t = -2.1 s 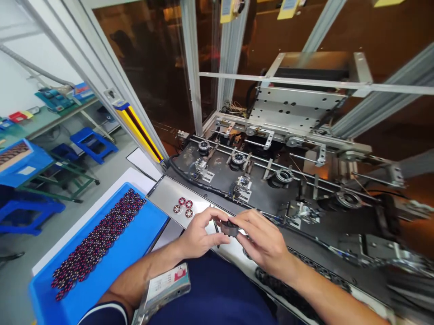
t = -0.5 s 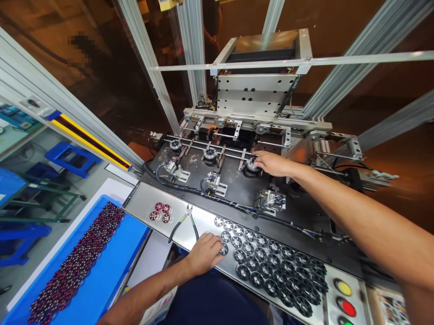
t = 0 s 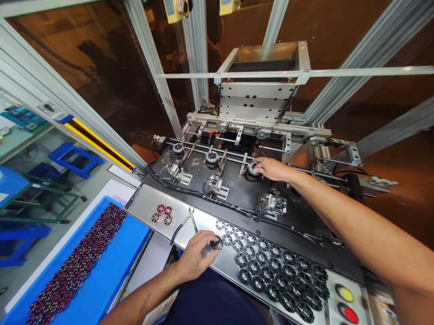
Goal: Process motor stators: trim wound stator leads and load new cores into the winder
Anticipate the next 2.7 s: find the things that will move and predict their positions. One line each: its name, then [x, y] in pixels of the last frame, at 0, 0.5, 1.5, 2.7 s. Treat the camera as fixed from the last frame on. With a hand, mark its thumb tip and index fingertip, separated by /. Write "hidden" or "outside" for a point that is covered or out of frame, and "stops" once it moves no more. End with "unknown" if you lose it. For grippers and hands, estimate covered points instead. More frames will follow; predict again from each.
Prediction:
bare black stator core: [214, 246] [180, 257] [335, 183] [317, 182]
left hand: [216, 250]/[218, 241] [195, 255]/[198, 233] [193, 229]/[191, 211] [189, 233]/[191, 222]
right hand: [248, 167]/[251, 167] [201, 256]/[183, 244] [316, 176]/[315, 184] [312, 190]/[310, 180]

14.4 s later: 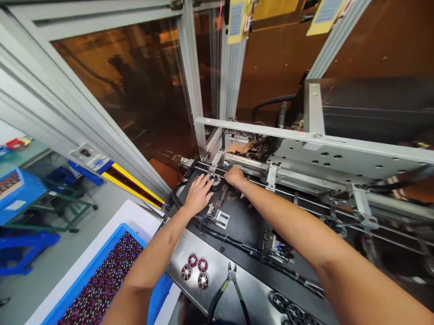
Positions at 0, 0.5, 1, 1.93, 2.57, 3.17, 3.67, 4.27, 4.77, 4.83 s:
left hand: [210, 191]/[215, 180] [209, 194]/[215, 181] [209, 190]/[211, 178] [257, 217]/[264, 201] [253, 219]/[269, 203] [329, 256]/[329, 236] [338, 251]/[340, 229] [329, 254]/[337, 230] [409, 286]/outside [404, 286]/outside
right hand: [218, 170]/[222, 169] [216, 176]/[220, 176] [260, 211]/[259, 205] [258, 184]/[259, 183] [302, 226]/[311, 229] [336, 230]/[336, 228] [329, 205]/[333, 204] [328, 213]/[328, 211] outside outside

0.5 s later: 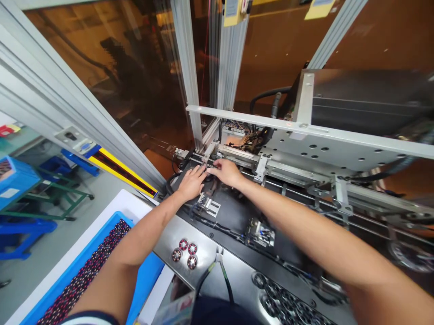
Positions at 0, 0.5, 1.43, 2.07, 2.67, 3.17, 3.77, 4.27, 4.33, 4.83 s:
left hand: [202, 185]/[209, 172] [202, 181]/[204, 169] [246, 207]/[254, 192] [242, 208]/[258, 194] [307, 240]/[309, 223] [317, 237]/[321, 218] [308, 240]/[318, 219] [375, 267]/[420, 265] [371, 267]/[420, 265] [369, 270]/[419, 264]
right hand: [209, 167]/[213, 167] [249, 201]/[249, 196] [250, 176]/[251, 175] [285, 214]/[293, 217] [318, 219]/[318, 217] [315, 197]/[319, 195] [312, 203]/[313, 202] [412, 251]/[415, 251] [408, 248]/[412, 249] [408, 228]/[414, 228]

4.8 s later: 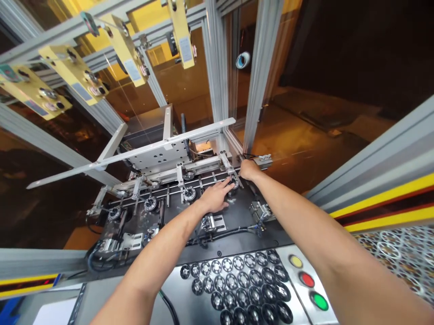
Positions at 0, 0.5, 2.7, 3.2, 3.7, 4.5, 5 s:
copper-wound stator: hidden hidden [125, 315] outside outside outside outside
left hand: [225, 204]/[235, 184] [225, 203]/[234, 183] [120, 323]/[101, 314] outside outside outside outside

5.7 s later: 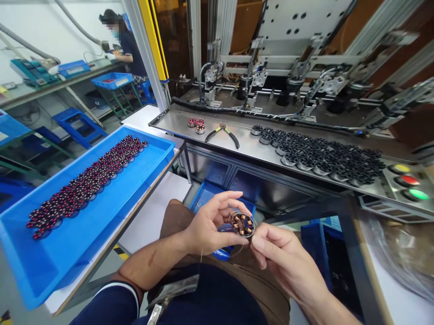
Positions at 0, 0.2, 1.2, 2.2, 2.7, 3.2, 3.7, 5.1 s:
copper-wound stator: [243, 225] [238, 221] [239, 222] [244, 235] [241, 229] [244, 236] [246, 239] [263, 250]
left hand: [249, 247]/[241, 195] [243, 242]/[235, 192] [252, 251]/[249, 213] [257, 250]/[254, 222] [254, 249]/[248, 218] [256, 252]/[255, 224] [255, 259]/[255, 228] [275, 280]/[271, 241]
right hand: [250, 236]/[258, 259] [258, 257]/[268, 268] [256, 232]/[258, 244] [264, 231]/[260, 239] [257, 239]/[255, 243] [262, 235]/[259, 250] [263, 244]/[260, 247] [277, 259]/[273, 272]

